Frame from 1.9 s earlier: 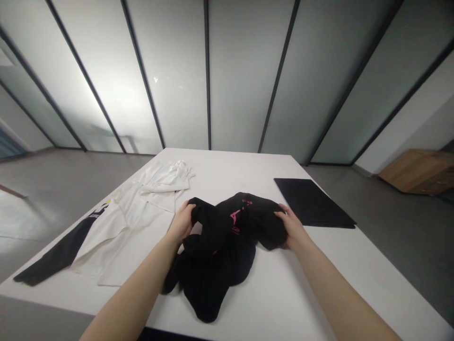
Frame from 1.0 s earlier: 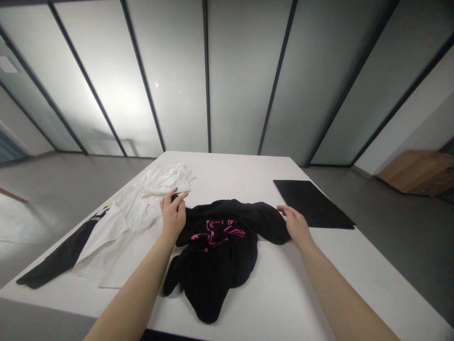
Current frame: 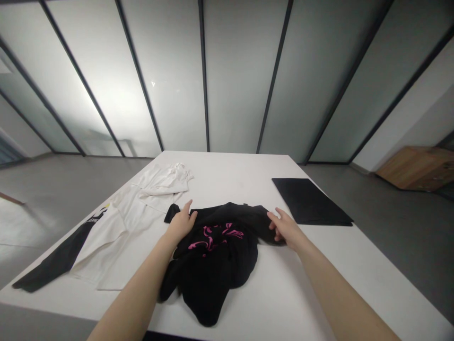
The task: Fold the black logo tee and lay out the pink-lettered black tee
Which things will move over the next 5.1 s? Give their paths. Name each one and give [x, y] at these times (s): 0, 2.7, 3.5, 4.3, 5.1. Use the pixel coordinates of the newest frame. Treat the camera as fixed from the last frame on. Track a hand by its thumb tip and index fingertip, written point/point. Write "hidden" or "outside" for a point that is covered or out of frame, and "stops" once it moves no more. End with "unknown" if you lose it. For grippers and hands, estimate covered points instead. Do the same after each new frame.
black T-shirt with pink lettering: [217, 248] [221, 243] [219, 254] [215, 226] [216, 228]
left hand: [195, 213]/[192, 204] [177, 197]/[182, 199] [187, 219]/[187, 225] [197, 209]/[191, 201] [203, 220]/[200, 209]
right hand: [267, 213]/[270, 209] [273, 213]/[264, 211] [277, 223]/[272, 227] [258, 215]/[262, 207] [238, 246]/[231, 240]

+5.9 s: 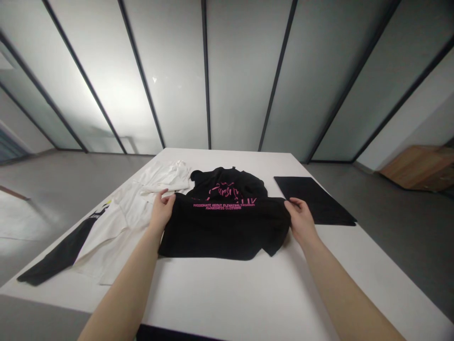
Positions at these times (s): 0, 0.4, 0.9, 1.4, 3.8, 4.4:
black T-shirt with pink lettering: [226, 207] [227, 206] [227, 200] [230, 202] [228, 226] [227, 234]
left hand: [177, 196]/[171, 191] [181, 207]/[175, 195] [176, 196]/[161, 185] [182, 207]/[184, 201] [158, 239]/[164, 226] [216, 190]/[215, 187]
right hand: [283, 203]/[290, 200] [283, 206]/[287, 201] [287, 202]/[290, 192] [279, 212]/[277, 200] [312, 251]/[314, 253] [241, 186]/[240, 180]

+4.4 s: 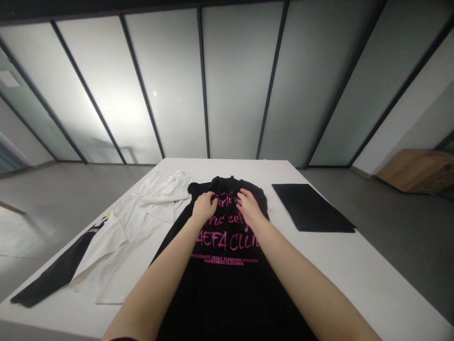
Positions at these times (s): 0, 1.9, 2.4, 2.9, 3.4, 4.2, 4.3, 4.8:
black T-shirt with pink lettering: [227, 245] [231, 259] stops
left hand: [215, 200]/[215, 197] [194, 202]/[191, 198] [156, 185]/[154, 182] [178, 186]/[180, 181] [185, 204]/[183, 200] [193, 203]/[191, 198] [194, 202]/[194, 202] [190, 193]/[190, 192]
right hand: [240, 196]/[239, 189] [264, 203]/[266, 205] [277, 194]/[275, 185] [262, 203]/[269, 198] [252, 209]/[256, 205] [254, 211]/[254, 213] [254, 212]/[253, 211] [255, 206]/[256, 206]

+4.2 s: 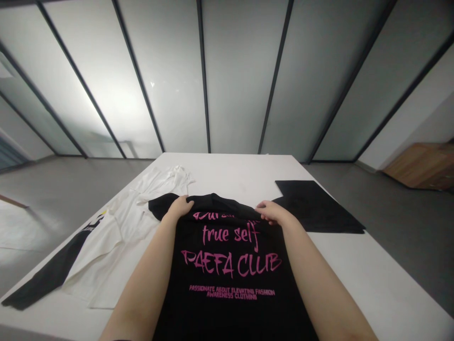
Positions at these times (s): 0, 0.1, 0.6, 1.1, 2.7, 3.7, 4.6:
black T-shirt with pink lettering: [231, 259] [231, 259] [232, 259] [231, 257] [230, 255] [232, 256] [233, 270]
left hand: [191, 200]/[190, 196] [193, 200]/[193, 200] [188, 191]/[189, 189] [184, 180]/[184, 177] [180, 177]/[182, 173] [218, 205]/[216, 198] [219, 223]/[215, 213]
right hand: [256, 210]/[256, 212] [256, 210]/[255, 210] [257, 205]/[258, 205] [255, 202]/[259, 198] [272, 178]/[275, 178] [230, 213]/[229, 204] [245, 224]/[247, 216]

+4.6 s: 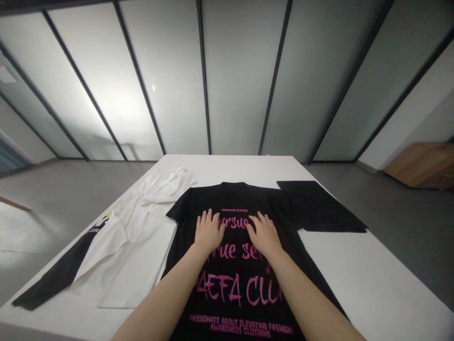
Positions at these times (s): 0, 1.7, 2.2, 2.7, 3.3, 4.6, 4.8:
black T-shirt with pink lettering: [238, 270] [238, 263] [238, 261] [236, 259] [236, 257] [233, 258] [231, 254]
left hand: [222, 224]/[218, 214] [176, 206]/[177, 204] [170, 195]/[170, 197] [157, 192]/[157, 185] [199, 193]/[198, 188] [205, 203]/[199, 196] [205, 200]/[199, 193]
right hand: [248, 224]/[250, 216] [286, 204]/[286, 202] [301, 185]/[309, 185] unknown

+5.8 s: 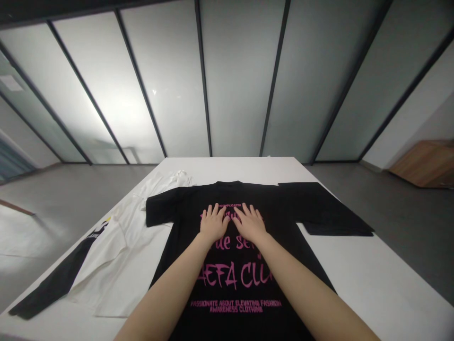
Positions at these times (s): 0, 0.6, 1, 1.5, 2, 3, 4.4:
left hand: [227, 217]/[224, 207] [211, 208]/[206, 199] [221, 216]/[217, 206] [222, 220]/[217, 209] [208, 194]/[204, 190] [223, 195]/[215, 186] [203, 195]/[201, 191]
right hand: [233, 217]/[235, 208] [253, 206]/[254, 198] [240, 218]/[239, 208] [240, 221]/[241, 211] [247, 195]/[251, 189] [248, 194]/[249, 189] [243, 209]/[250, 201]

